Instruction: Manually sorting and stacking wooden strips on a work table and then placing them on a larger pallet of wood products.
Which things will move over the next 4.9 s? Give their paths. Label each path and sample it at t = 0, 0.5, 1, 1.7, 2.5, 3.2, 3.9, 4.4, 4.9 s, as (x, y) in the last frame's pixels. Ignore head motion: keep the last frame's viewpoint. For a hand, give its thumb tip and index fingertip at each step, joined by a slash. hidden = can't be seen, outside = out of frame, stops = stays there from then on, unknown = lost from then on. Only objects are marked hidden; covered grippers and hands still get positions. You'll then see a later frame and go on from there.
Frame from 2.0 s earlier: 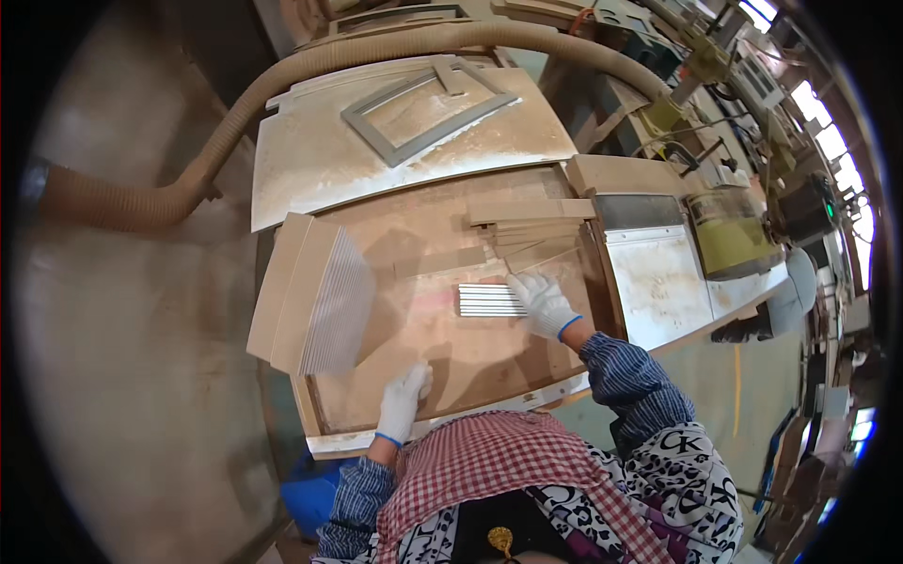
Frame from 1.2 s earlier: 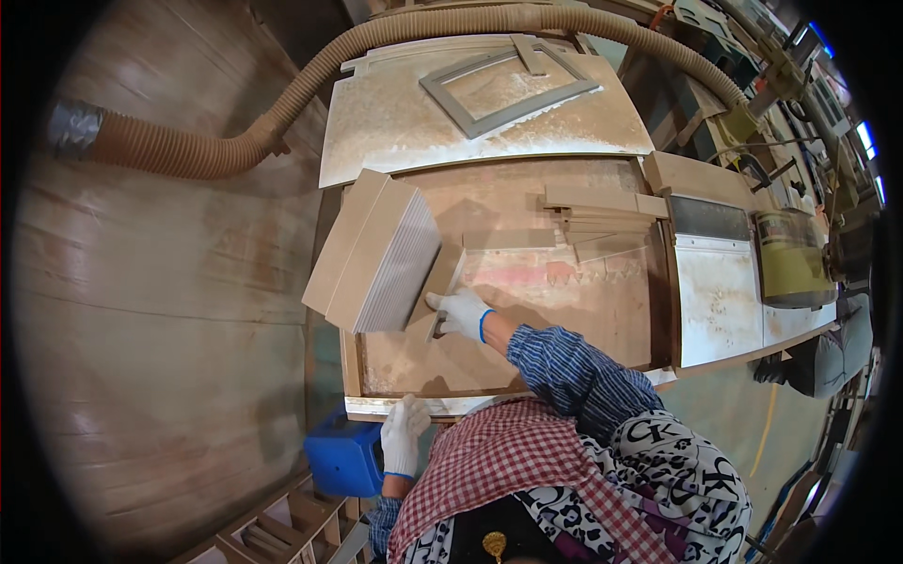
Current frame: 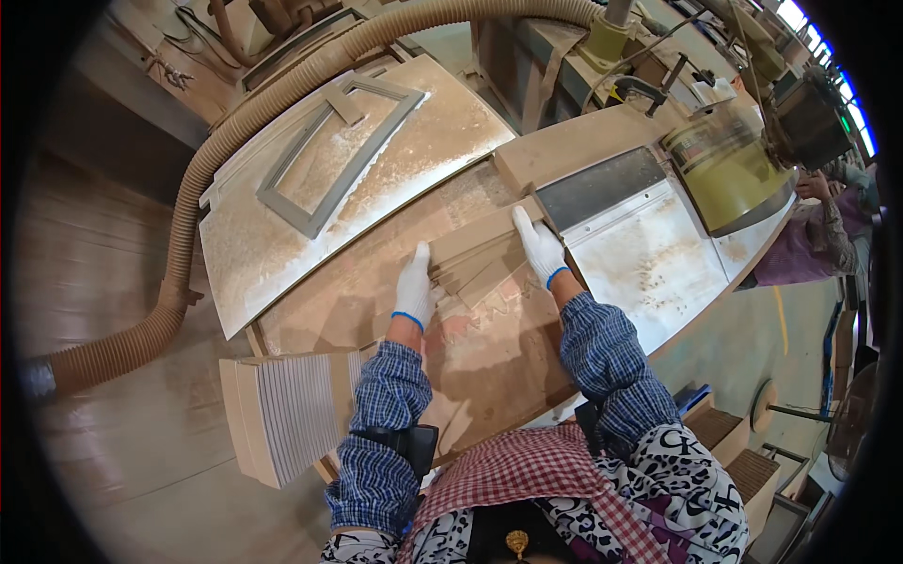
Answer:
thick bundle of white-edged wooden strips: (477, 254) (467, 296) (478, 396) (482, 397) (487, 399) (487, 397) (480, 396) (450, 375) (443, 376)
single flat wooden strip: (382, 332) (382, 332) (382, 332) (382, 332) (377, 327) (451, 379) hidden hidden hidden
single flat wooden strip: hidden hidden (476, 292) (476, 292) (392, 324) (467, 369) hidden hidden hidden
left hand: (419, 243)/(432, 249) (413, 311)/(411, 301) (456, 430)/(423, 395) (475, 425)/(450, 385) (480, 425)/(455, 382) (478, 430)/(456, 386) (435, 401)/(426, 377) (399, 382)/(397, 363) (400, 356)/(393, 338)
right hand: (518, 210)/(525, 226) (512, 277)/(515, 260) (528, 402)/(507, 357) (483, 345)/(467, 332) (407, 316)/(397, 299) (483, 365)/(473, 355) (524, 363)/(517, 341) (483, 325)/(473, 312) (493, 380)/(493, 390)

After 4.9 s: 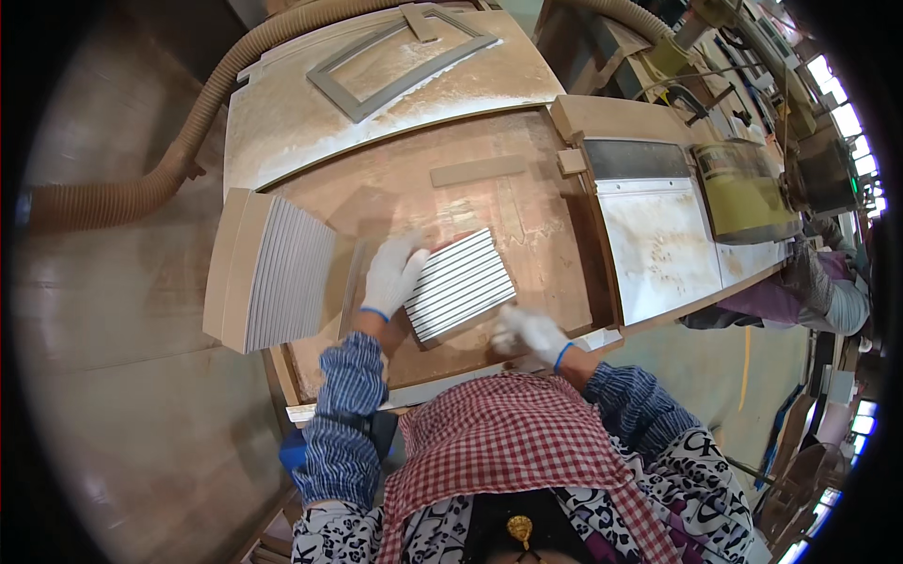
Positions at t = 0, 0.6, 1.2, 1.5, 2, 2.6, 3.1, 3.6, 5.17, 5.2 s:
thick bundle of white-edged wooden strips: (459, 285) (467, 299) (486, 326) (483, 328) (481, 333) (331, 306) (325, 294) stops
left hand: (418, 252)/(413, 235) (442, 288)/(441, 269) (436, 351)/(413, 328) (410, 339)/(429, 328) (403, 339)/(439, 327) (278, 366)/(298, 338) (273, 360)/(292, 326) (278, 372)/(293, 341) (460, 328)/(452, 291) (457, 328)/(450, 292)
right hand: (502, 309)/(497, 321) (469, 319)/(462, 318) (540, 259)/(530, 261) (517, 273)/(515, 281) (527, 270)/(507, 285) (339, 203)/(348, 230) (345, 195)/(353, 227) (334, 204)/(344, 231) (482, 294)/(483, 265) (484, 282)/(485, 254)

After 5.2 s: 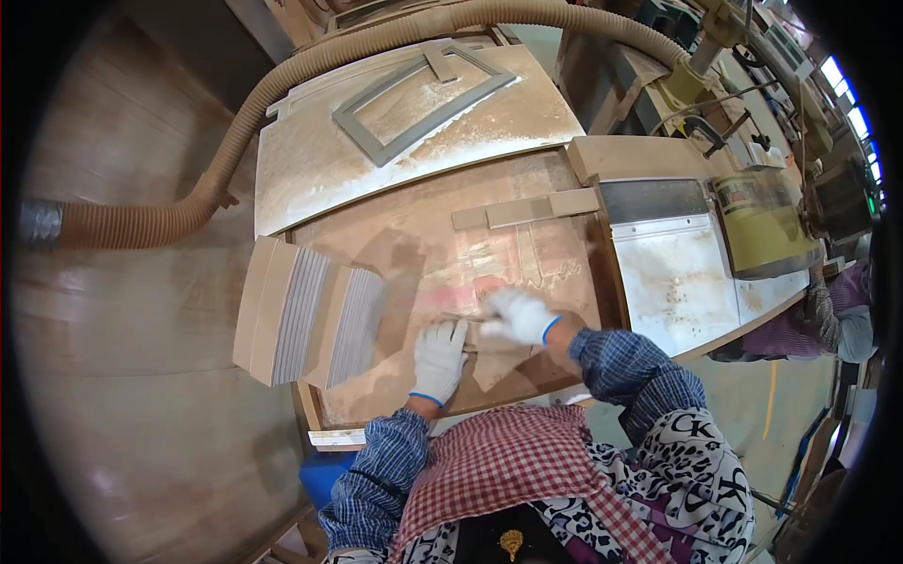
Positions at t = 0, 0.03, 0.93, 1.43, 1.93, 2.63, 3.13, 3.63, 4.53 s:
bundle of white-edged wooden strips: (488, 338) (491, 339) (487, 345) (478, 345) (477, 343) (486, 351) (480, 353) (497, 359) (477, 354)
left hand: (469, 357)/(462, 321) (467, 357)/(460, 322) (459, 362)/(460, 334) (439, 349)/(425, 327) (420, 341)/(420, 324) (445, 354)/(434, 335) (442, 343)/(427, 325) (454, 350)/(429, 326) (448, 351)/(417, 333)
right hand: (491, 324)/(493, 295) (494, 312)/(495, 284) (511, 331)/(506, 303) (519, 359)/(514, 329) (477, 364)/(476, 330) (502, 269)/(494, 246) (477, 371)/(481, 343) (531, 219)/(542, 198) (507, 366)/(513, 335)

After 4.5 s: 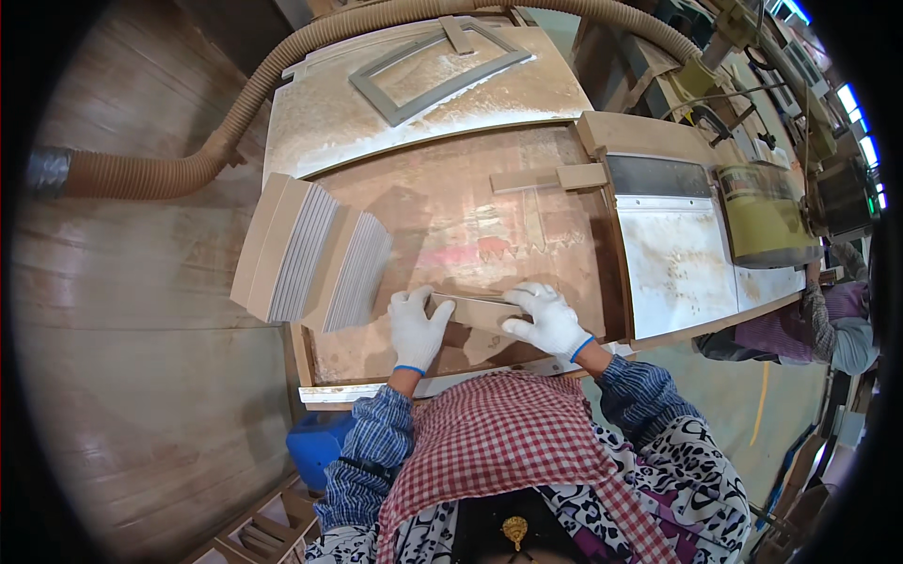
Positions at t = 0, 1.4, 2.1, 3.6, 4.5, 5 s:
bundle of white-edged wooden strips: (477, 313) (479, 308) (476, 305) (456, 307) (314, 261) (325, 259)
left hand: (448, 309)/(418, 289) (458, 345)/(420, 302) (420, 313)/(411, 306) (312, 339)/(264, 296) (255, 246)/(243, 223) (245, 336)/(251, 306)
right hand: (507, 325)/(513, 296) (536, 292)/(543, 284) (534, 278)/(532, 272) (456, 327)/(454, 311) (306, 263)/(328, 273) (304, 159)/(300, 172)

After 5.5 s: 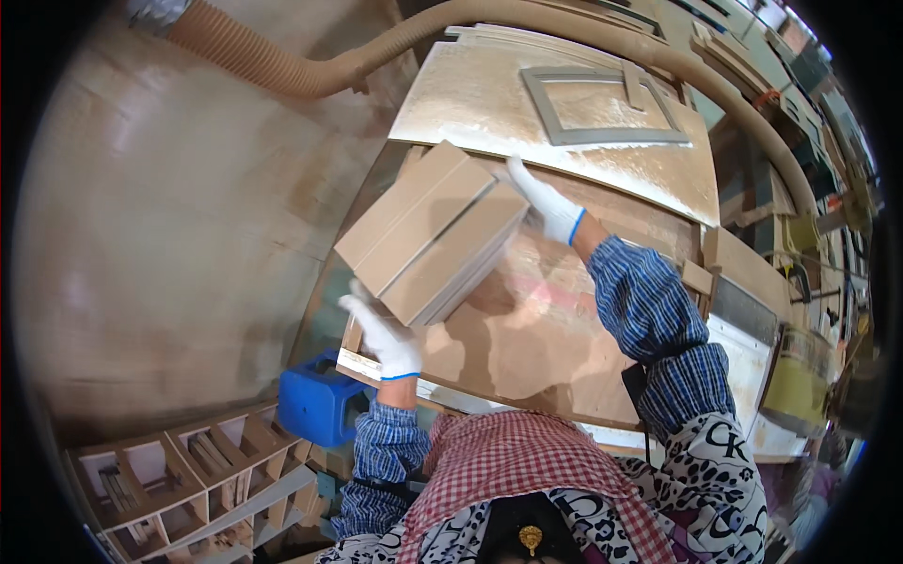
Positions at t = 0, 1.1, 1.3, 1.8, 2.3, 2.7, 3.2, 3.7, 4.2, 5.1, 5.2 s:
tall stack of wooden strips: (444, 245) (494, 271) (488, 289) (487, 304) (514, 355) (526, 413) (464, 541) outside outside (477, 562) (476, 563)
left hand: (340, 299)/(362, 273) (395, 309)/(434, 288) (404, 327)/(438, 312) (414, 302)/(450, 305) (448, 280)/(476, 302) (515, 343)/(514, 371) (524, 509)/(500, 523) outside (516, 559)/(498, 562) (504, 554)/(488, 552) (503, 555)/(487, 552)
right hand: (513, 159)/(491, 178) (529, 216)/(516, 217) (531, 225)/(519, 229) (546, 249)/(528, 257) (613, 376)/(587, 360) (563, 519)/(551, 476) outside outside outside outside outside

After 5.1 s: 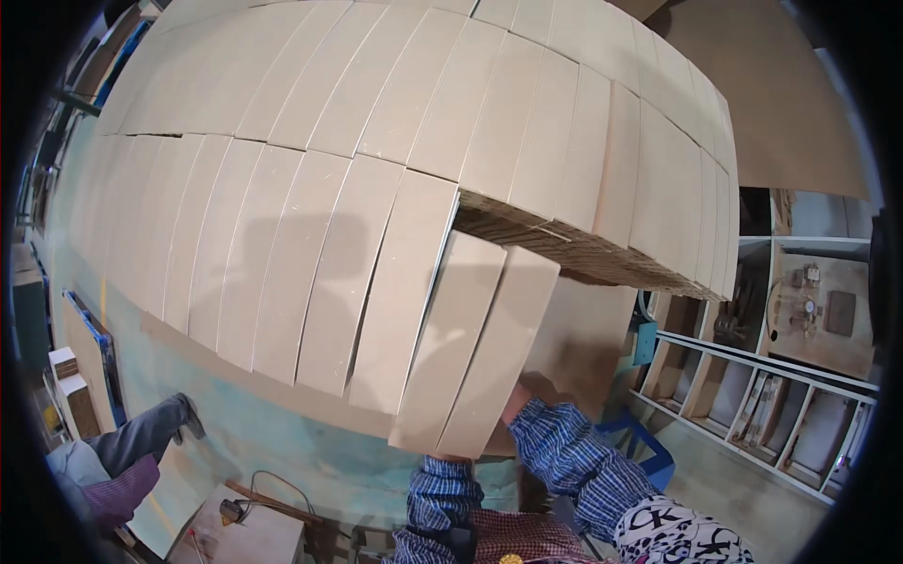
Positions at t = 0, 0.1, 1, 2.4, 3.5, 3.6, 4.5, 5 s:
tall stack of wooden strips: (474, 347) (475, 333) (461, 280) (417, 320) hidden hidden hidden hidden
left hand: (419, 396)/(453, 376) (421, 392)/(454, 374) (326, 419)/(354, 381) outside outside outside outside outside
right hand: (502, 331)/(474, 330) (503, 326)/(476, 325) (571, 246)/(507, 236) (396, 482)/(412, 467) outside outside outside outside

